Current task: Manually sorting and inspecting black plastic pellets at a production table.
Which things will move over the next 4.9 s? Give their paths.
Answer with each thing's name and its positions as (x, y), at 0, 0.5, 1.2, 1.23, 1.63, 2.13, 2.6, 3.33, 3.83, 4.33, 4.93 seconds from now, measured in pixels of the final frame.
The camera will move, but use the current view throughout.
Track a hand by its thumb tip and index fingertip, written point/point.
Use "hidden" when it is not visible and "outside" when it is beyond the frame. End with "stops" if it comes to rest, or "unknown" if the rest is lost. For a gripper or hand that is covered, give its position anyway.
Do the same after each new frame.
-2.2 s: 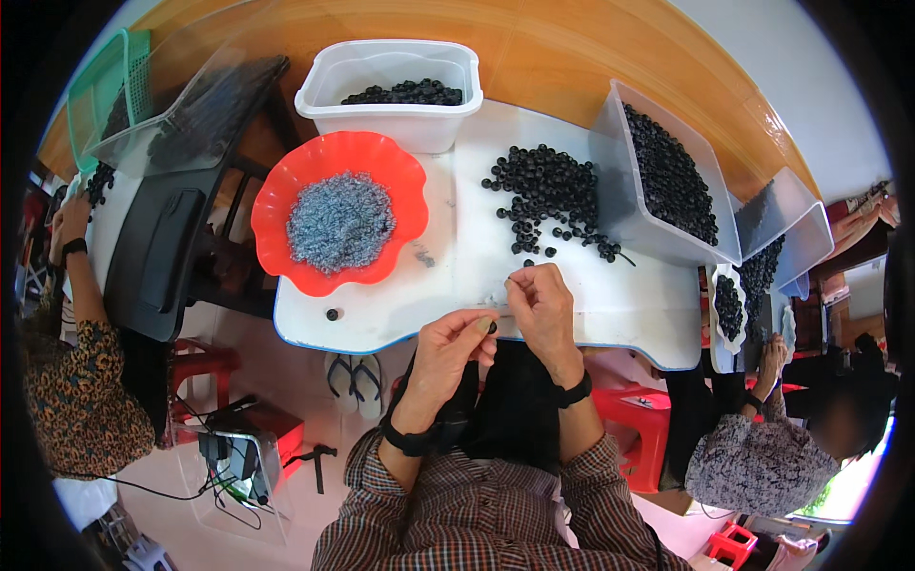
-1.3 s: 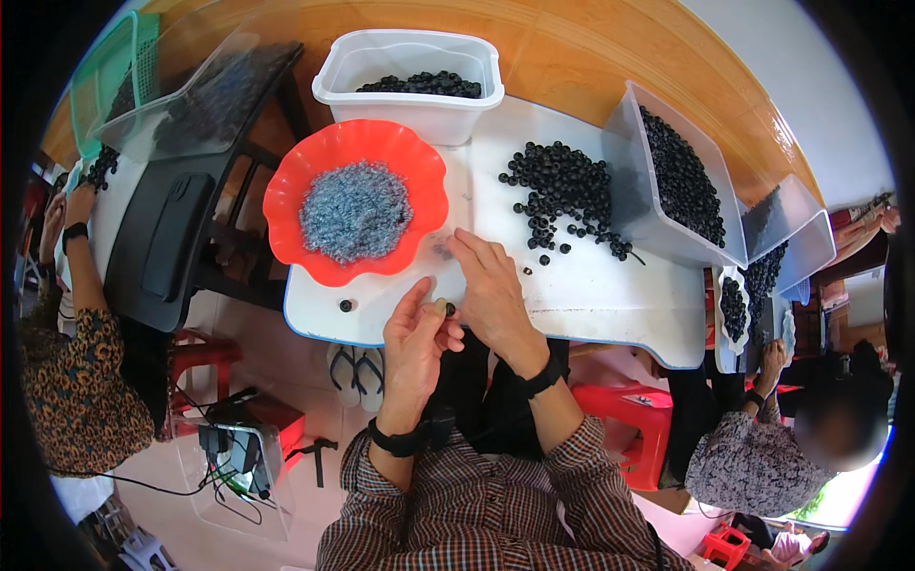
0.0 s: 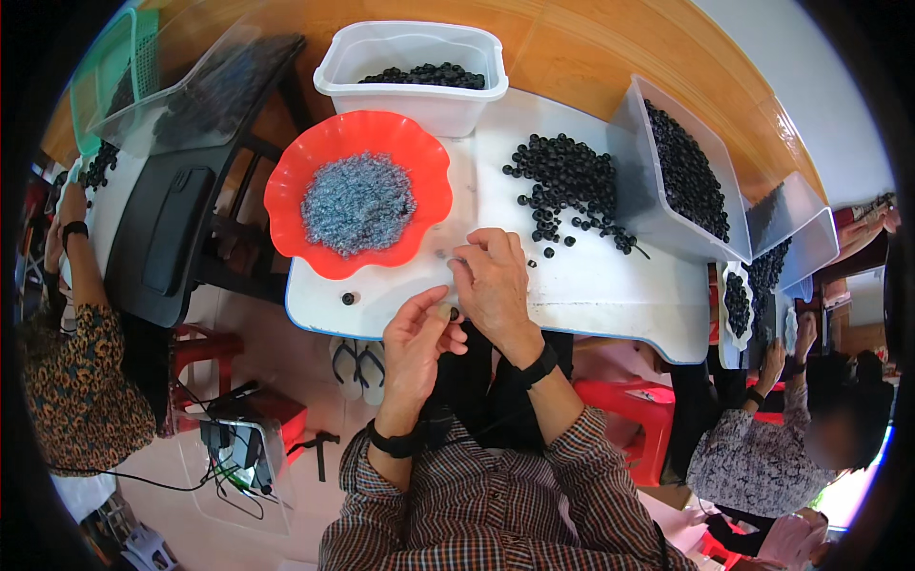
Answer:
round black plastic cap: (453, 313) (449, 307) (488, 302) (490, 302) (495, 305) (501, 312) (496, 313) (498, 311) (514, 310) (521, 311) (524, 312)
tiny black plastic insert: (532, 263) (532, 263) (532, 263) (532, 263) (532, 263) (532, 263) (532, 264) (536, 278) (545, 299) (538, 311) (534, 313)
left hand: (442, 308)/(446, 290) (437, 304)/(451, 293) (474, 297)/(487, 290) (475, 297)/(488, 290) (483, 304)/(493, 296) (491, 309)/(501, 302) (483, 308)/(499, 297) (485, 307)/(501, 298) (499, 304)/(515, 296) (505, 306)/(520, 296) (509, 308)/(523, 298)
right hand: (461, 266)/(462, 254) (475, 277)/(478, 269) (502, 308)/(504, 296) (503, 309)/(505, 297) (505, 315)/(508, 304) (510, 318)/(513, 311) (536, 282)/(536, 274) (536, 283)/(535, 271) (545, 308)/(542, 295) (531, 322)/(538, 308) (528, 323)/(532, 309)

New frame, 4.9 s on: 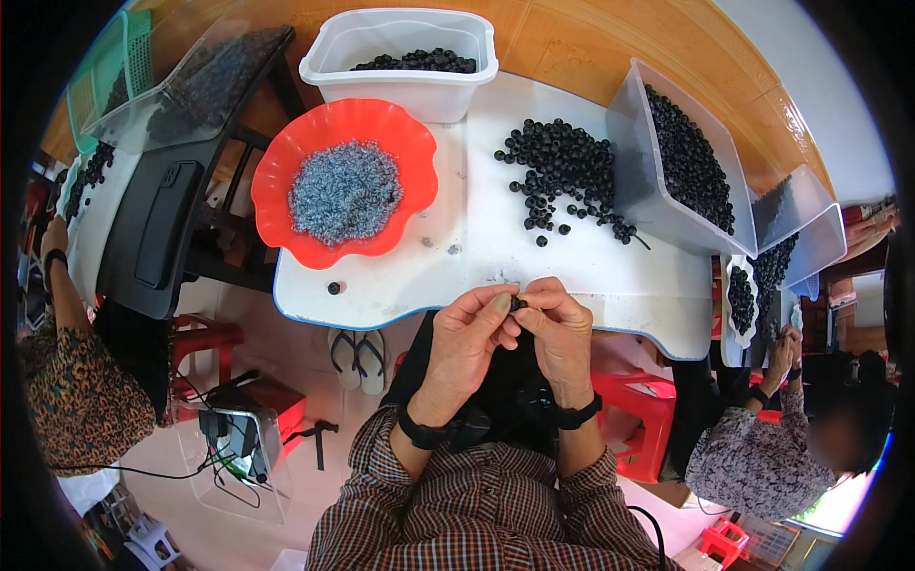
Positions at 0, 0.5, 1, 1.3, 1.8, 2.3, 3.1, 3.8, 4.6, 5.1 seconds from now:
round black plastic cap: (515, 303) (517, 304) (516, 304) (510, 292) (500, 270) (490, 246) hidden hidden hidden hidden
small translucent blue-grey plastic piece: (453, 248) (453, 248) (453, 248) (453, 248) (453, 248) (453, 248) (453, 248) (453, 248) (454, 251) (471, 264)
left hand: (499, 299)/(514, 288) (504, 301)/(516, 289) (504, 302)/(513, 289) (507, 307)/(509, 292) (488, 299)/(500, 287) (481, 232)/(495, 232) (510, 152)/(511, 158) (540, 250)/(532, 236) (451, 261)/(445, 243) (461, 268)/(457, 258)
right hand: (518, 314)/(523, 300) (522, 313)/(528, 300) (520, 314)/(526, 300) (514, 316)/(520, 304) (528, 316)/(529, 303) (545, 299)/(546, 290) (548, 295)/(548, 283) (546, 294)/(546, 283) (547, 295)/(546, 284) (538, 298)/(538, 288)

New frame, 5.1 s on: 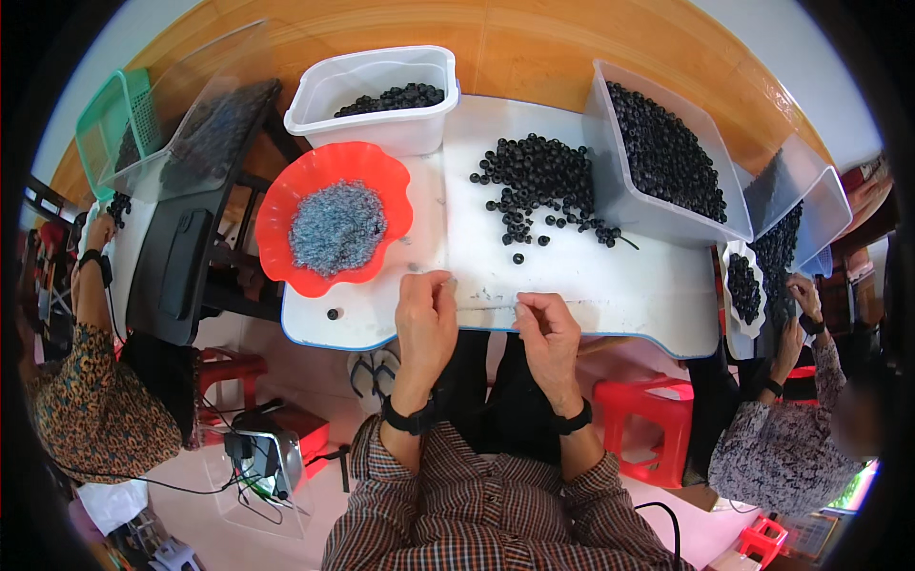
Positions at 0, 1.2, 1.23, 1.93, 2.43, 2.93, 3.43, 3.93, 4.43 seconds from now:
small translucent blue-grey plastic piece: (452, 283) hidden hidden (494, 305) (496, 311) (498, 312) (496, 311) (497, 317) hidden
left hand: (445, 288)/(441, 278) (492, 311)/(491, 307) (492, 311)/(491, 308) (494, 311)/(493, 295) (496, 318)/(498, 307) (500, 321)/(498, 307) (494, 317)/(494, 305) (499, 326)/(495, 309) (499, 318)/(496, 303)
right hand: (523, 310)/(522, 300) (508, 309)/(498, 323) (507, 309)/(497, 322) (504, 310)/(499, 312) (509, 312)/(503, 321) (511, 309)/(502, 316) (508, 307)/(499, 319) (509, 312)/(505, 318) (514, 307)/(511, 322)

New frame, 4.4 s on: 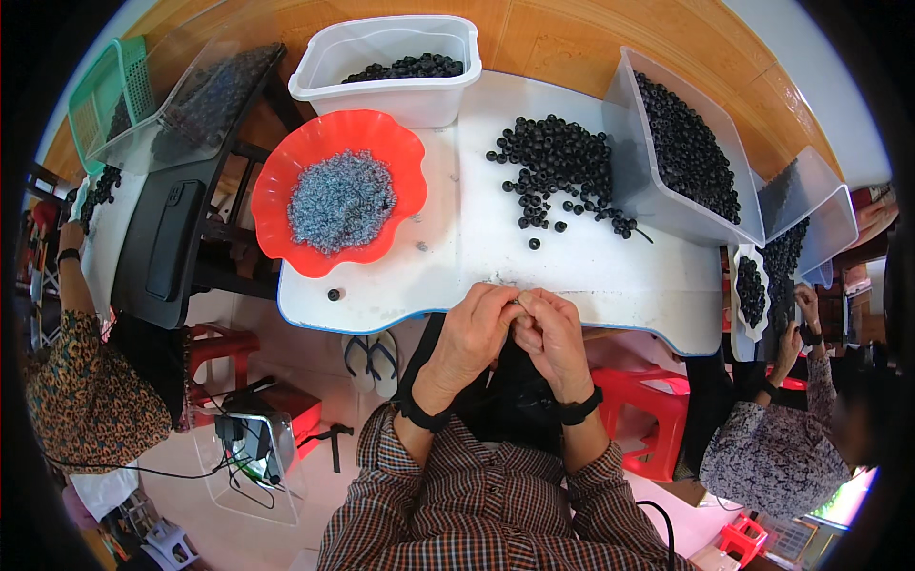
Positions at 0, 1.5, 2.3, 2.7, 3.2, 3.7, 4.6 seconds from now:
left hand: (512, 305)/(512, 289) (504, 306)/(505, 299) (492, 303)/(498, 285) (497, 304)/(502, 285) (503, 313)/(503, 294) (500, 315)/(499, 299) (508, 316)/(502, 304)
right hand: (528, 295)/(524, 310) (515, 308)/(510, 309) (510, 310)/(509, 301) (511, 312)/(510, 293) (518, 306)/(511, 300) (513, 306)/(507, 315) (522, 298)/(511, 315)

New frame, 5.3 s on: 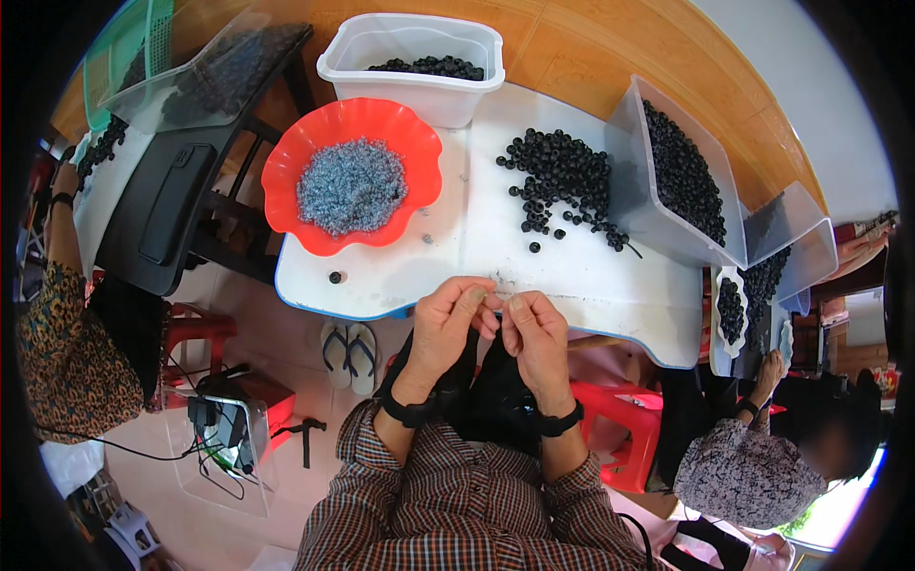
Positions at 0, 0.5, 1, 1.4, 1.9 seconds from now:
left hand: (479, 290)/(491, 286) (477, 285)/(493, 289) (487, 292)/(491, 291) (489, 299)/(492, 306) (492, 297)/(499, 308)
right hand: (516, 299)/(505, 313) (493, 306)/(496, 294) (493, 315)/(499, 301) (497, 314)/(505, 312) (506, 313)/(511, 309)

